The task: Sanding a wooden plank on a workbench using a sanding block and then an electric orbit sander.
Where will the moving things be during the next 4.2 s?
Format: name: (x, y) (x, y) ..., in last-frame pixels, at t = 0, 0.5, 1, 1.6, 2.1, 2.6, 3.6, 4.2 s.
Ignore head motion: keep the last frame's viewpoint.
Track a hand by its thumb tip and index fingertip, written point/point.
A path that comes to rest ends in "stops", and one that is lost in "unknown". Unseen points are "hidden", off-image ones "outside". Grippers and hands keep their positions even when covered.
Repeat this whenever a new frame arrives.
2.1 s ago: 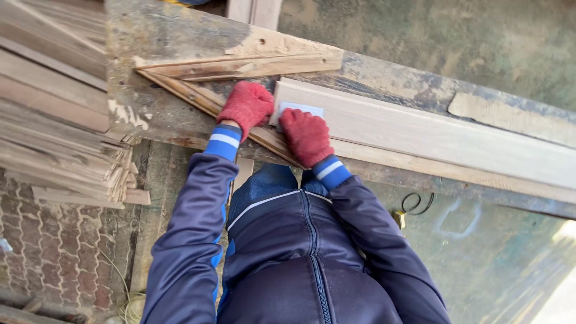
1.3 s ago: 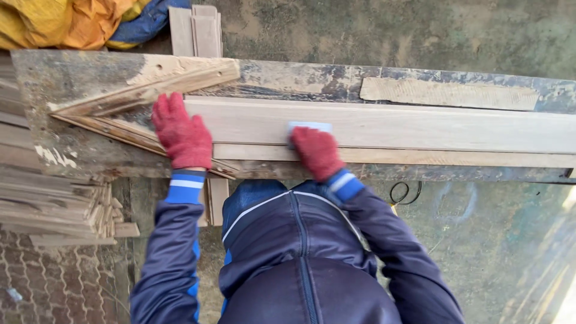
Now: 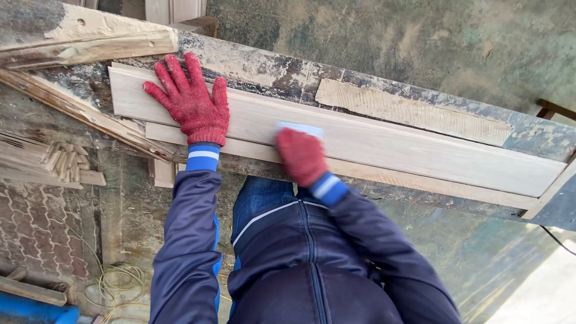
light blue sanding block: (300, 134) (368, 126) (326, 113) (319, 109) (297, 109) (484, 149) (474, 149) (505, 155)
left hand: (224, 77)/(189, 54) (222, 82)/(186, 55) (219, 77)/(183, 52) (216, 78)/(181, 50) (217, 76)/(179, 52) (307, 95)/(267, 80) (312, 94)/(278, 77) (307, 95)/(280, 80)
right hand: (285, 141)/(286, 135) (352, 127)/(359, 130) (310, 116)/(319, 123) (304, 113)/(309, 118) (285, 113)/(287, 114) (473, 147)/(478, 150) (454, 150)/(460, 149) (488, 154)/(497, 156)

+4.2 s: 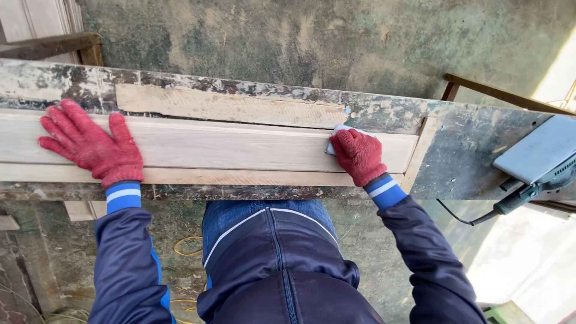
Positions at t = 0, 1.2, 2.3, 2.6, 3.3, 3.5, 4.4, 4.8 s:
light blue sanding block: (349, 139) (330, 137) (274, 137) (162, 130) (233, 141) (161, 156) (126, 143) (335, 155)
left hand: (117, 110)/(66, 100) (116, 112)/(63, 101) (108, 112)/(61, 98) (96, 125)/(54, 108) (25, 146)/outside (24, 143)/outside (11, 141)/outside (119, 116)/(50, 106)
right hand: (335, 140)/(342, 141) (321, 140)/(323, 140) (269, 142)/(272, 138) (154, 139)/(165, 134) (229, 147)/(229, 142) (151, 163)/(156, 163) (120, 155)/(117, 146) (324, 157)/(329, 156)

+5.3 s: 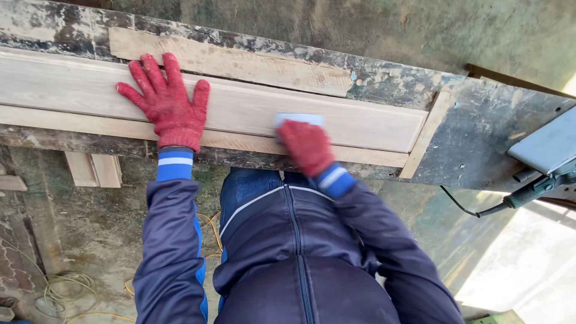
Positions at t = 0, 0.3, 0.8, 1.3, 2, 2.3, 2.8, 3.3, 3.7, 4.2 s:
light blue sanding block: (300, 124) (391, 140) (402, 141) (413, 146) (365, 109) (406, 119) (390, 117) (323, 138) (224, 118) (70, 103)
left hand: (206, 80)/(168, 53) (207, 85)/(172, 57) (207, 85)/(170, 55) (202, 85)/(164, 56) (200, 86)/(164, 58) (203, 84)/(167, 56) (198, 83)/(160, 54) (170, 96)/(134, 72) (89, 195)/(70, 193) (26, 216)/(25, 213)
right hand: (283, 136)/(284, 124) (376, 141)/(383, 146) (387, 143)/(395, 142) (401, 154)/(402, 148) (343, 108)/(353, 116) (393, 122)/(394, 121) (373, 120)/(375, 117) (307, 143)/(313, 141) (208, 119)/(223, 128) (52, 107)/(72, 110)

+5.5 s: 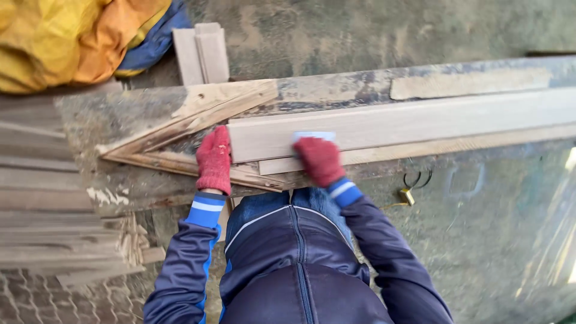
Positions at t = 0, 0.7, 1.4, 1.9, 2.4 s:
long pale wooden plank: (405, 121) (407, 145) (387, 145) (413, 144) (418, 153)
light blue sanding block: (314, 140) (394, 161) (407, 142) (307, 160) (321, 202)
left hand: (224, 127)/(223, 132) (217, 176)/(229, 153) (193, 190)/(228, 168) (212, 173)/(260, 147) (200, 191)/(251, 159)
right hand: (301, 148)/(300, 149) (386, 159)/(407, 150) (394, 155)/(401, 140) (280, 205)/(280, 167) (305, 265)/(310, 195)

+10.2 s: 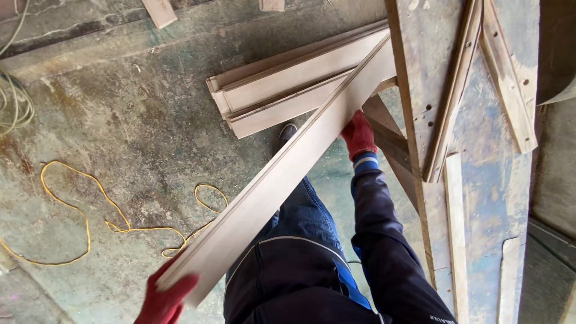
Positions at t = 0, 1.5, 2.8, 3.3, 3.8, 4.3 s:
long pale wooden plank: (279, 176) (326, 61) (330, 74) (326, 73) (326, 73) hidden
left hand: (202, 264)/(199, 239) (257, 111)/(249, 107) (256, 101)/(259, 85) (259, 123)/(245, 111) unknown
right hand: (355, 117)/(350, 120) (360, 186)/(363, 189) (324, 214)/(325, 213) (331, 213)/(329, 212) (383, 303)/(379, 299) outside/(319, 320)

